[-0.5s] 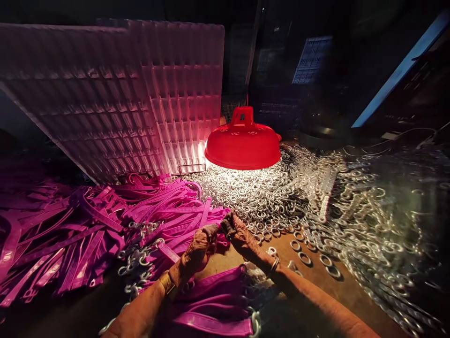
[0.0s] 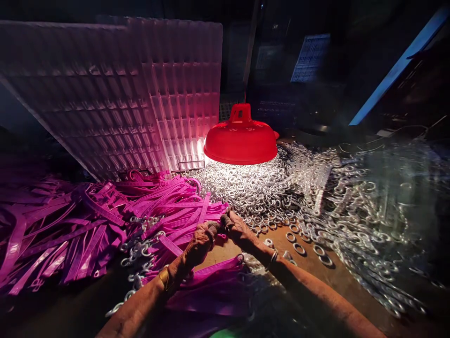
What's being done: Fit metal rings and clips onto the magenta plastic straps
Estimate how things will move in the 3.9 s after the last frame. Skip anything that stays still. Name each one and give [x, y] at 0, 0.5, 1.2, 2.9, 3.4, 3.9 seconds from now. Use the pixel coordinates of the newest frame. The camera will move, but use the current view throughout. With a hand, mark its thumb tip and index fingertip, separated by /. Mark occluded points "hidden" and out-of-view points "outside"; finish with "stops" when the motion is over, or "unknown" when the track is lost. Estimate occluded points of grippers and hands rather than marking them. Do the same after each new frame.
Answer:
magenta plastic strap: [214, 240] [219, 230] [233, 337] hidden hidden hidden
magenta plastic strap: [204, 209] [204, 209] [204, 209] [204, 209] [195, 244] [204, 241]
silver metal clip with ring: hidden [224, 222] [240, 327] hidden hidden hidden
left hand: [222, 226]/[216, 239] [221, 226]/[210, 238] [238, 319]/outside [191, 246]/[191, 244] [207, 209]/[204, 202] [219, 213]/[223, 207]

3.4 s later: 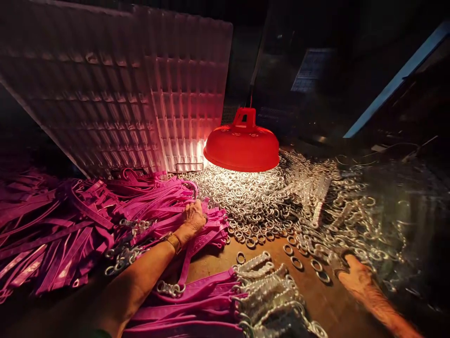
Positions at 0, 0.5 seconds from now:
magenta plastic strap: [188, 253] [198, 252]
left hand: [203, 215]/[200, 207] [217, 221]/[220, 214]

